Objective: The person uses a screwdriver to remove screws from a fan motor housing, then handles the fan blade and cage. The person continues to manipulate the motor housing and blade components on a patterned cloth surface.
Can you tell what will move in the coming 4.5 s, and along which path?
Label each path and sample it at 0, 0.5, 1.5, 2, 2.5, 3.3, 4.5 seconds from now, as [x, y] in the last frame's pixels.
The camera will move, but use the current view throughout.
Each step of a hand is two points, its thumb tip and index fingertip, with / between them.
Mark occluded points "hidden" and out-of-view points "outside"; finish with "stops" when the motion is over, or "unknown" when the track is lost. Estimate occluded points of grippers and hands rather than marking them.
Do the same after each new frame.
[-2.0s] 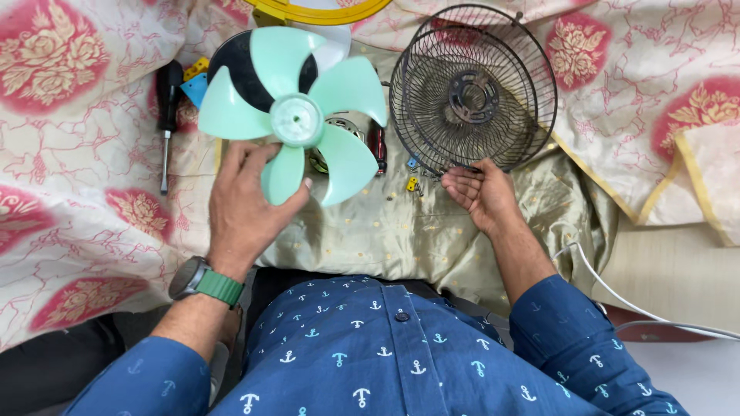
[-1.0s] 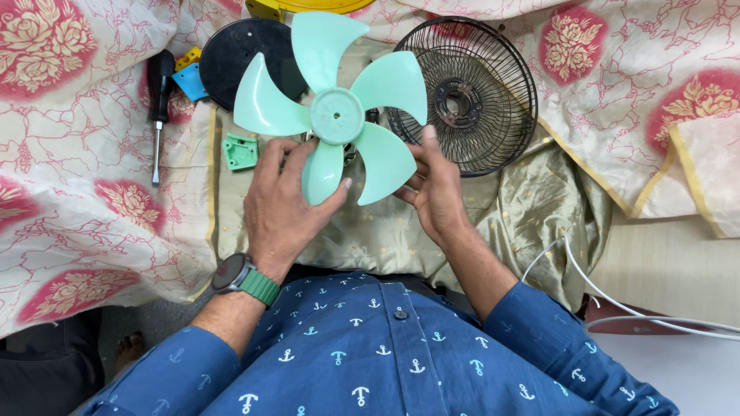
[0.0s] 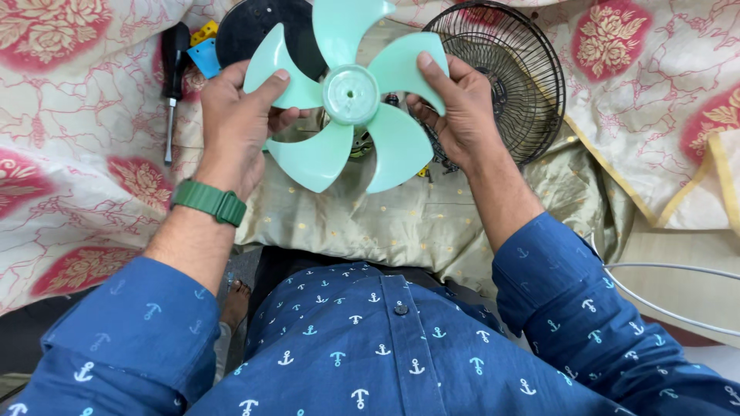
mint green fan blade: [350, 95] [357, 100] [355, 107] [353, 109] [353, 110] [353, 108] [363, 110]
left hand: [282, 73]/[279, 65] [294, 116]/[285, 106] [295, 138]/[283, 120] [295, 141]/[285, 124] [292, 143]/[271, 121] [349, 125]/[347, 97] [355, 110]/[358, 102]
right hand: [425, 54]/[414, 62] [424, 109]/[414, 106] [424, 104]/[418, 100] [419, 106]/[414, 104] [420, 104]/[414, 99] [359, 132]/[367, 98] [368, 132]/[377, 99]

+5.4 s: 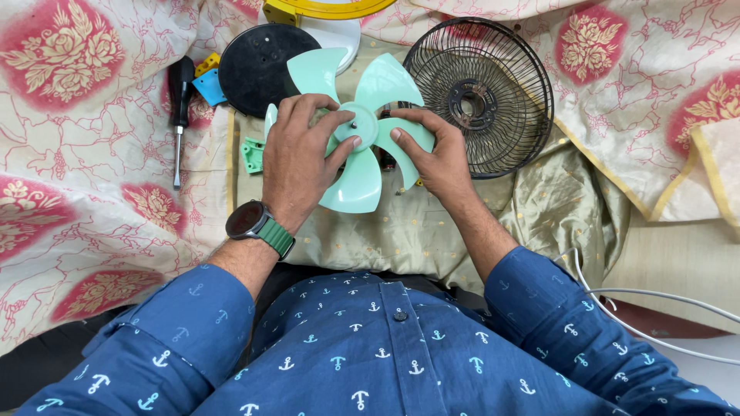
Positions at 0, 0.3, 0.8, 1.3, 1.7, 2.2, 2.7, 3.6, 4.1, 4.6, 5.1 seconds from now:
mint green fan blade: [354, 127] [350, 125] [350, 127] [347, 131] [345, 130] [357, 125] [358, 103] [325, 102] [331, 108] [350, 108] [357, 107]
black wire fan cage: [474, 101] [474, 101] [474, 101] [474, 101] [474, 101] [474, 101] [474, 101] [474, 101] [497, 109] [486, 83] [486, 83]
metal fan motor: [340, 157] [340, 157] [340, 157] [336, 162] [337, 159] [363, 151] [362, 138] [327, 139] [331, 146] [351, 144] [350, 135]
left hand: [355, 145]/[350, 116] [294, 144]/[266, 110] [314, 176]/[314, 165] [352, 175]/[319, 121] [355, 161]/[319, 119] [374, 172]/[360, 127] [370, 161]/[366, 124] [344, 158]/[343, 140] [345, 161]/[344, 144] [359, 157]/[346, 126] [340, 153]/[327, 127]
right hand: [391, 134]/[390, 116] [411, 123]/[408, 110] [440, 95]/[400, 112] [378, 134]/[388, 112] [364, 139]/[374, 115] [512, 134]/[491, 135] [477, 184]/[479, 191] [476, 179]/[460, 177] [522, 150]/[503, 165] [541, 183]/[503, 190] [448, 154]/[435, 165]

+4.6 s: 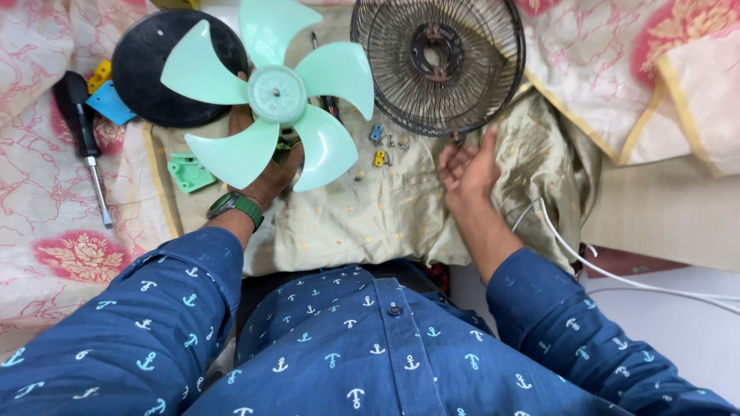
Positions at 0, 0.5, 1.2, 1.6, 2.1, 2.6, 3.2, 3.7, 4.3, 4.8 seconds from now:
mint green fan blade: [276, 94] [283, 92] [270, 85] [266, 79] [259, 80] [256, 77] [259, 84] [267, 72] [260, 78] [260, 78]
metal fan motor: [284, 134] [281, 124] [268, 119] [262, 116] stops
left hand: [301, 144]/[278, 114] [278, 145]/[256, 120] [126, 145]/[177, 155] [173, 148]/[197, 149] [127, 109]/[148, 150] [219, 117]/[195, 73] [274, 123]/[243, 81] [252, 140]/[225, 94] [167, 121]/[220, 156] [147, 142]/[198, 164]
right hand: [495, 128]/[459, 143] [393, 119]/[384, 133] [289, 143]/[284, 85] [274, 131]/[270, 107] [277, 133]/[274, 101] [287, 126]/[280, 92] [307, 122]/[309, 88] [366, 113]/[364, 112] [395, 80]/[381, 97] [357, 78]/[350, 92]

